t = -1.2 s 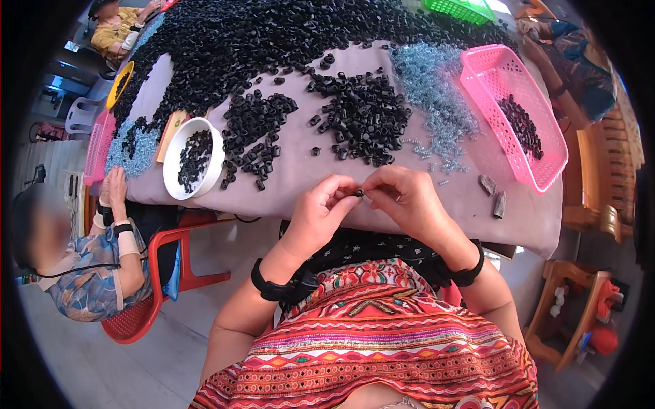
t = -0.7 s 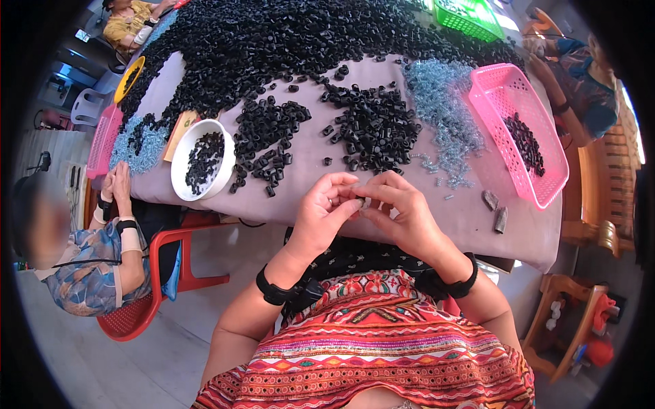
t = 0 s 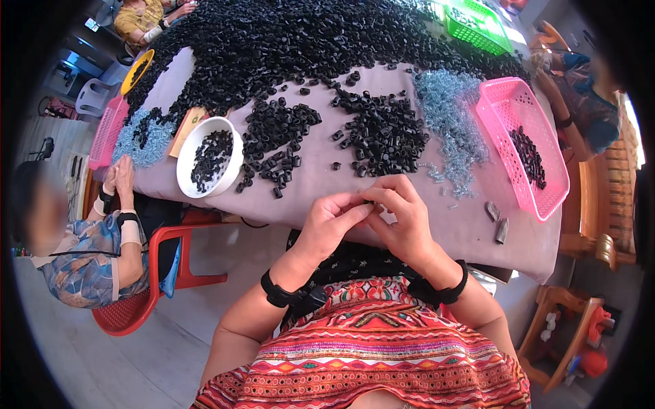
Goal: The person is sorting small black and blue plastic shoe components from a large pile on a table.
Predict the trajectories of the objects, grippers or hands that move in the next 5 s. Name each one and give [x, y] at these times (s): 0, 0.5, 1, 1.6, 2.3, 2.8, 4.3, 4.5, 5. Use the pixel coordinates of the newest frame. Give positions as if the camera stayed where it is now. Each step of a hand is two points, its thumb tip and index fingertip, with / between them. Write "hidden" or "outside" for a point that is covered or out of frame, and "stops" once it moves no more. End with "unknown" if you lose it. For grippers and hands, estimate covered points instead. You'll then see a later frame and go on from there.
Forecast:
small black plastic cap: [369, 203] [353, 198] [344, 201] [330, 196] hidden hidden hidden hidden hidden
small black plastic cap: [336, 166] [336, 166] [336, 166] [353, 180] [375, 199] [373, 199] hidden hidden hidden
left hand: [365, 207]/[374, 201] [351, 203]/[361, 200] [341, 206]/[351, 201] [330, 200]/[336, 193] [371, 205]/[380, 206] [362, 199]/[374, 198] [353, 182]/[356, 166] [360, 185]/[363, 167] [424, 203]/[430, 195]
right hand: [368, 212]/[365, 193] [362, 198]/[356, 189] [353, 202]/[342, 194] [340, 170]/[342, 165] [381, 202]/[377, 195] [367, 212]/[369, 194] [443, 194]/[449, 190] [445, 192]/[449, 186] [438, 203]/[437, 176]

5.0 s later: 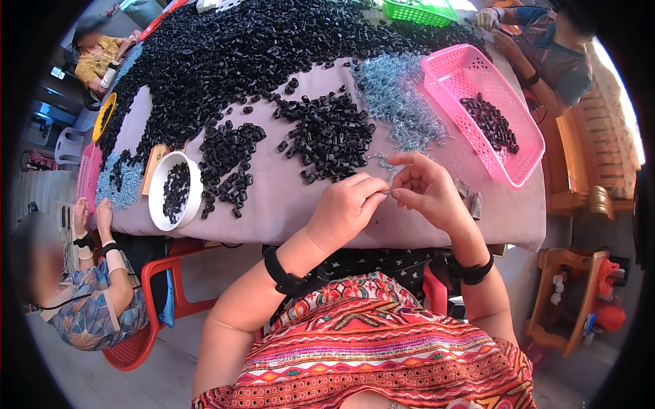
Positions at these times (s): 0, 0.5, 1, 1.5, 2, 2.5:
small black plastic cap: hidden hidden hidden [314, 176] [312, 185] [336, 202]
small translucent blue plastic piece: [389, 191] [393, 177] [374, 199] hidden hidden hidden
left hand: [380, 195]/[385, 186] [378, 189]/[379, 184] [370, 203]/[371, 197] [310, 179]/[312, 171] [312, 190]/[309, 180] [327, 207]/[332, 198]
right hand: [395, 193]/[389, 165] [399, 190]/[394, 168] [379, 203]/[381, 198] [373, 211]/[373, 205] [373, 212]/[374, 205] [344, 200]/[343, 195]

